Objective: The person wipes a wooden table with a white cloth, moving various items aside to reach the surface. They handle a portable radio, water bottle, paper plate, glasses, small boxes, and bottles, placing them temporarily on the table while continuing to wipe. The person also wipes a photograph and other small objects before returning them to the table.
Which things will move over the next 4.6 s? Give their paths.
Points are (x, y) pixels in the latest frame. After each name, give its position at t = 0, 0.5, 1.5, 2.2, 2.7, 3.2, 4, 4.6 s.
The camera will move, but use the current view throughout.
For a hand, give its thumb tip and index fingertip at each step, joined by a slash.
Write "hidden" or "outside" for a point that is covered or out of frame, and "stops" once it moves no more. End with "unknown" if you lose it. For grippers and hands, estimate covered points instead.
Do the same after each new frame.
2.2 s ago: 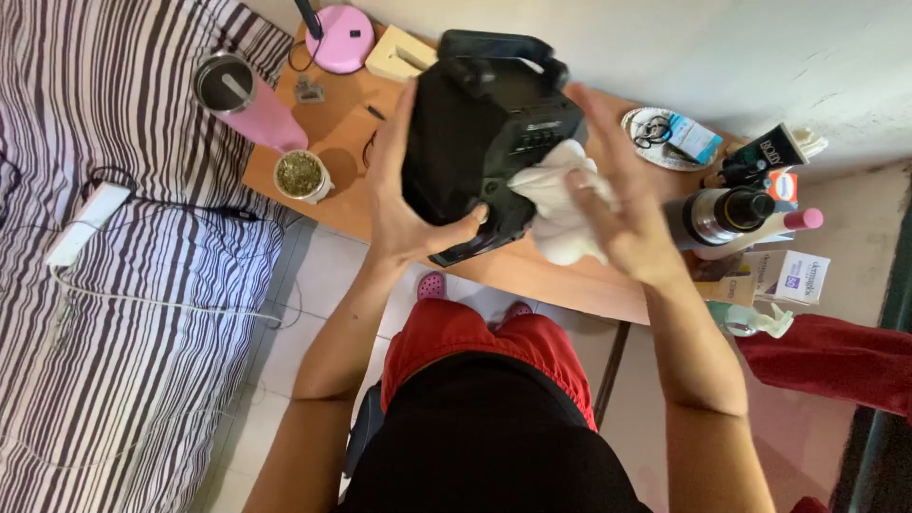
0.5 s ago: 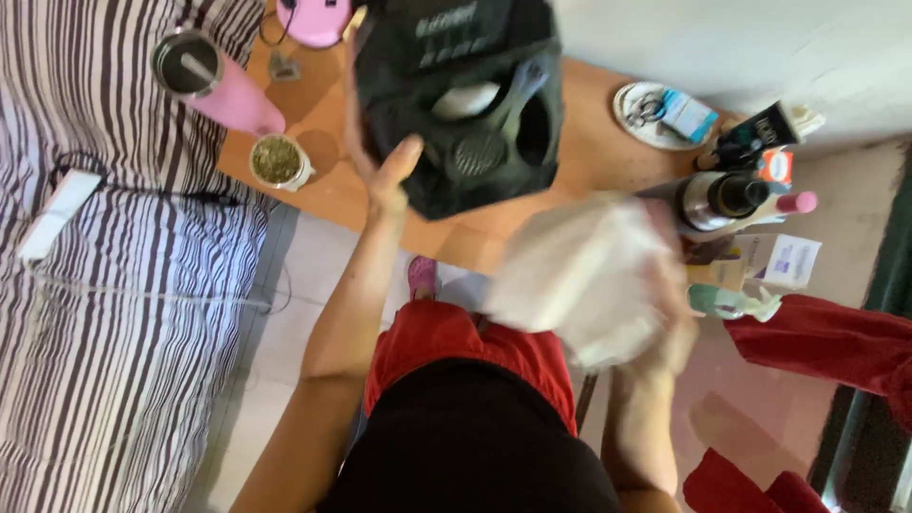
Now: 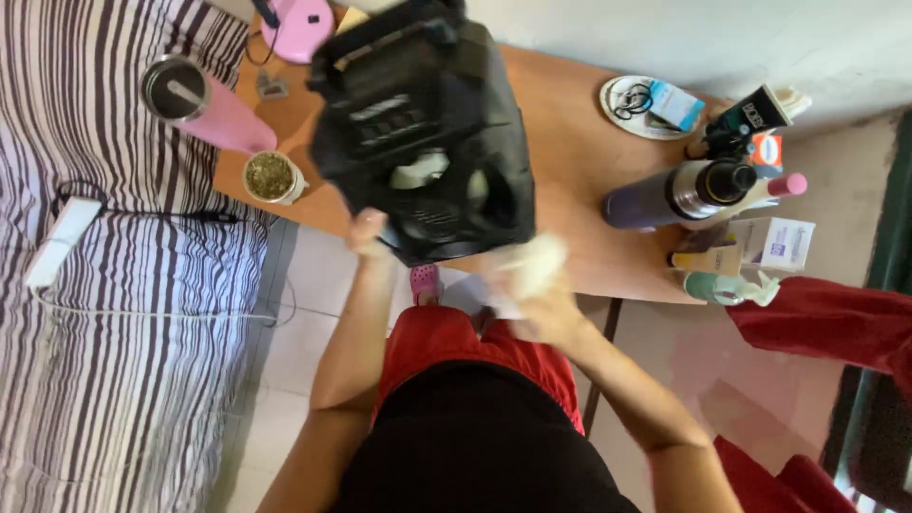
black portable speaker: (425, 131) (400, 239) (400, 243) (394, 242) (464, 111) (562, 50) (553, 64) (553, 64)
white cloth: (524, 271) (511, 253) (533, 89) (560, 157) (515, 241) (558, 267) (470, 215) (590, 267)
blue and steel thermos: (677, 194) (677, 194) (677, 194) (677, 194) (677, 194) (677, 194) (677, 194) (645, 168)
left hand: (415, 224)/(324, 125) (367, 294)/(312, 211) (374, 240)/(355, 204) (363, 241)/(349, 199) (464, 140)/(410, 66) (551, 79)/outside (513, 107)/(489, 42) (668, 202)/(655, 135)
right hand: (501, 308)/(485, 288) (522, 215)/(474, 216) (504, 74)/(522, 42) (545, 136)/(583, 126) (479, 249)/(488, 219) (579, 270)/(561, 274) (433, 207)/(461, 178) (549, 264)/(596, 241)

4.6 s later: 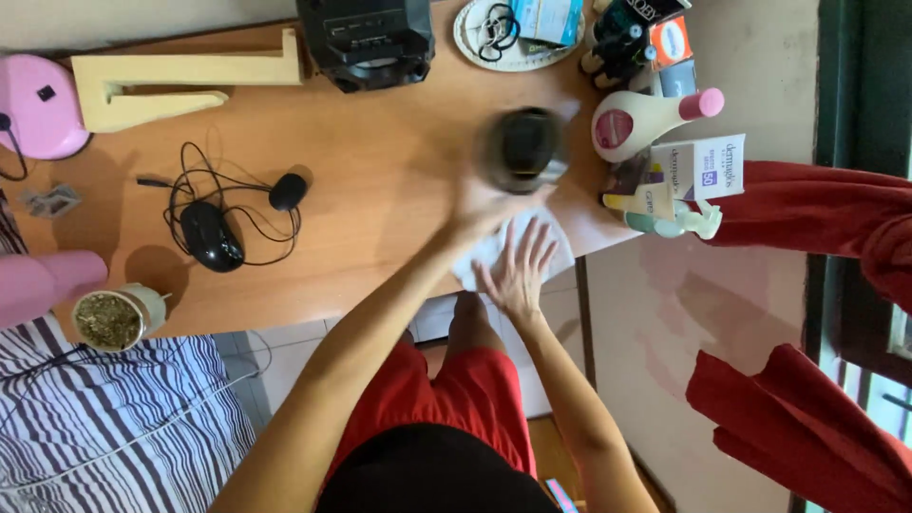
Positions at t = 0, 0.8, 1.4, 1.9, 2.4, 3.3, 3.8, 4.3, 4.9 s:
white cloth: (516, 251) (414, 264) (559, 247) (558, 245) (552, 243) (540, 170) (413, 209) (554, 303) (499, 221)
blue and steel thermos: (522, 151) (249, 141) (261, 140) stops
blue packet bundle: (546, 20) (546, 20) (546, 20) (560, 40) (567, 29) (372, 280) (326, 249) stops
left hand: (563, 180)/(517, 109) (307, 154)/(192, 128) (510, 197)/(500, 165) (536, 45)/(555, 12) (548, 64)/(563, 5) (392, 275)/(366, 262) (352, 251)/(298, 224) (415, 238)/(403, 211) (459, 213)/(451, 192)
right hand: (473, 263)/(512, 220) (388, 309)/(382, 259) (533, 280)/(537, 242) (549, 275)/(548, 237) (535, 279)/(539, 237) (524, 190)/(547, 167) (389, 232)/(401, 192) (577, 298)/(565, 287) (525, 251)/(546, 218)

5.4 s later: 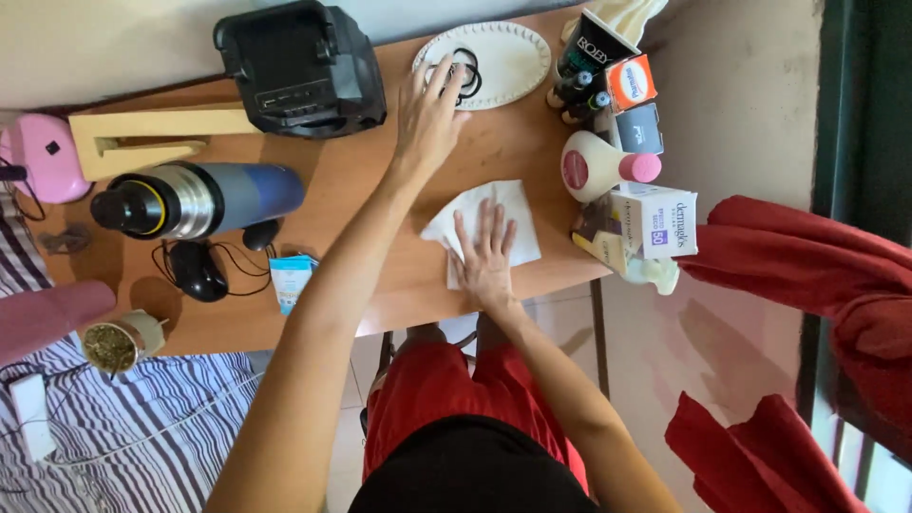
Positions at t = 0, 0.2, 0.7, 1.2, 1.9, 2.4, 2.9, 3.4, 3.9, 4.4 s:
white cloth: (484, 231) (487, 236) (490, 238) (487, 234) (493, 232) (493, 232) (503, 234) (467, 163) (492, 227) (452, 226)
black hair ties: (465, 73) (465, 76) (468, 73) (459, 106) (364, 255) (356, 249) stops
small white ring dish: (458, 75) (458, 75) (458, 75) (458, 75) (458, 75) (458, 75) (475, 71) (463, 120) (449, 175) (434, 238)
left hand: (464, 115)/(462, 73) (470, 111)/(470, 87) (449, 99)/(465, 79) (441, 123)/(446, 114) (351, 259)/(335, 244) (423, 136)/(429, 114) (482, 90)/(473, 50) (386, 150)/(448, 138) (418, 220)/(427, 210) (418, 223)/(429, 225)
right hand: (447, 247)/(457, 213) (455, 258)/(457, 223) (457, 257)/(459, 223) (452, 262)/(462, 226) (464, 68)/(454, 43) (409, 230)/(404, 232) (475, 239)/(480, 209) (446, 226)/(460, 189) (502, 236)/(502, 211) (449, 220)/(451, 235)

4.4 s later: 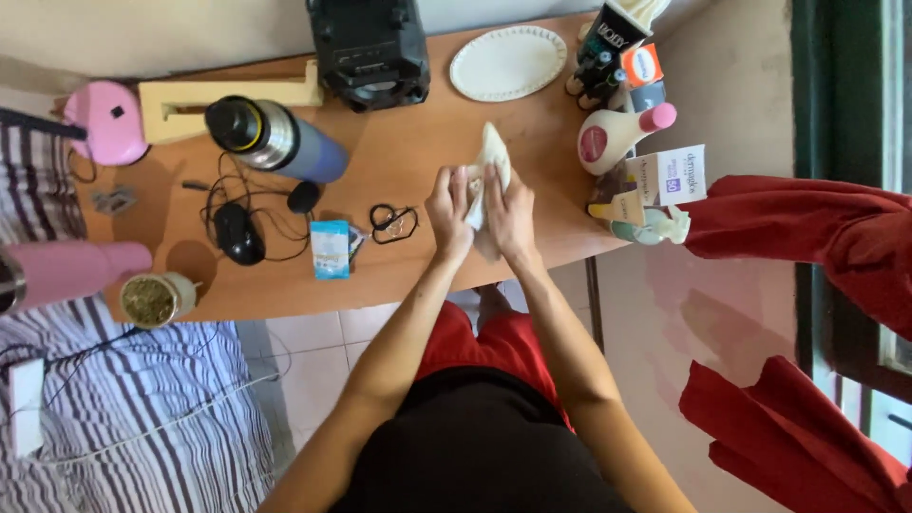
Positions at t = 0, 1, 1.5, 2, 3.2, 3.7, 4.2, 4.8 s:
white cloth: (487, 182) (528, 150) (526, 87) (476, 57) (455, 176) (505, 286) (511, 223) (523, 160)
white oval plate: (507, 63) (515, 58) (459, 89) (422, 247) (446, 179) (479, 186) (469, 189) (497, 98)
small white ring dish: (473, 188) (495, 219) stops
left hand: (464, 168)/(470, 176) (486, 70)/(474, 21) (434, 124)/(426, 131) (403, 266)/(390, 280) (375, 199)/(414, 154) (433, 192)/(434, 186) (447, 226)/(445, 203) (464, 99)/(461, 103)
right hand: (491, 167)/(489, 185) (485, 155)/(525, 116) (462, 103)/(511, 52) (431, 73)/(440, 29) (417, 226)/(428, 165) (525, 254)/(506, 248) (523, 195)/(506, 202) (510, 117)/(511, 131)

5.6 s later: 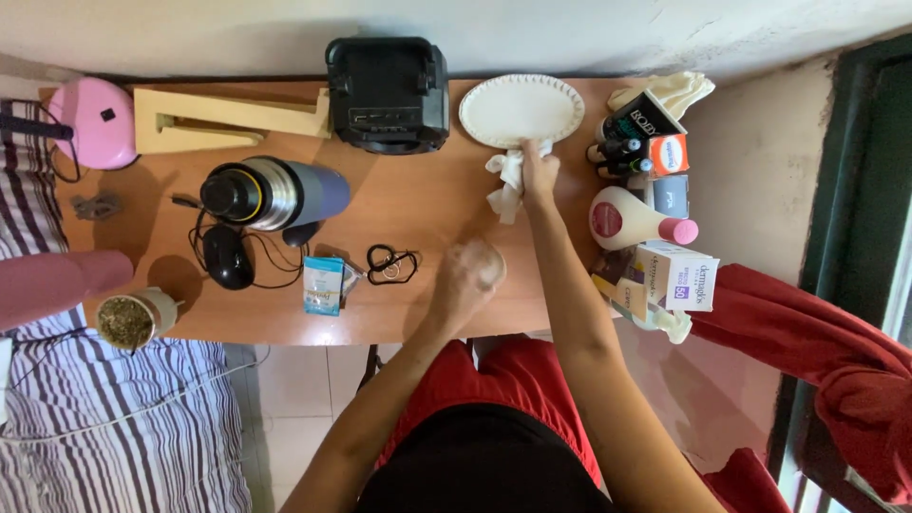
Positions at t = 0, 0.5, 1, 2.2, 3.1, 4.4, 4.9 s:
white cloth: (510, 178) (529, 266) (494, 254) (501, 258) stops
blue packet bundle: (325, 285) (325, 285) (325, 285) (346, 286) (410, 252) (552, 102) (543, 145)
small white ring dish: (484, 266) (487, 115) (492, 127) stops
left hand: (492, 272)/(492, 247) (495, 134)/(494, 87) (416, 224)/(423, 189) (357, 301)/(334, 265) (407, 261)/(386, 216) (505, 139)/(510, 73) (384, 281)/(377, 258)
right hand: (517, 134)/(523, 154) (545, 242)/(544, 242) (458, 280)/(483, 233) (341, 304)/(342, 269) (413, 256)/(436, 228) (564, 119)/(590, 76) (419, 270)/(422, 251)

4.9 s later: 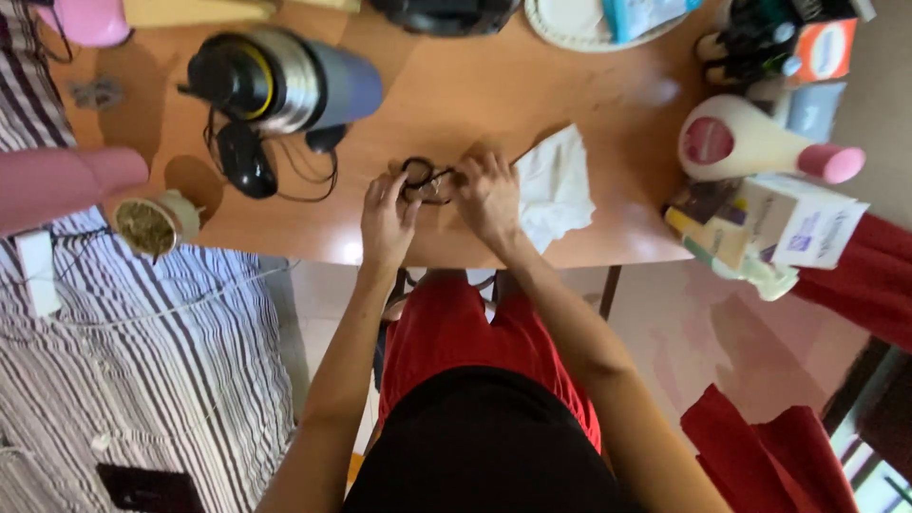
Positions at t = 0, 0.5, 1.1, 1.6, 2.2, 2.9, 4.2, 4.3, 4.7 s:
black hair ties: (425, 180) (415, 187) (443, 222) (452, 267) (466, 233) outside stops
metal hoop earrings: (432, 190) (432, 190) (432, 190) (432, 190) (432, 190) (428, 178) (418, 190) (431, 187) (581, 23)
left hand: (415, 200)/(408, 173) (409, 201)/(405, 196) (422, 231)/(427, 226) (445, 264)/(446, 244) (442, 215)/(436, 197) (424, 178)/(429, 167) (408, 204)/(411, 193) (413, 195)/(423, 185) (560, 15)/(572, 9)
right hand: (455, 189)/(460, 167) (437, 196)/(437, 180) (503, 207)/(512, 181) (447, 281)/(448, 239) (464, 235)/(466, 223) outside (549, 101)/(545, 93) (570, 52)/(573, 51) (605, 10)/(603, 14)

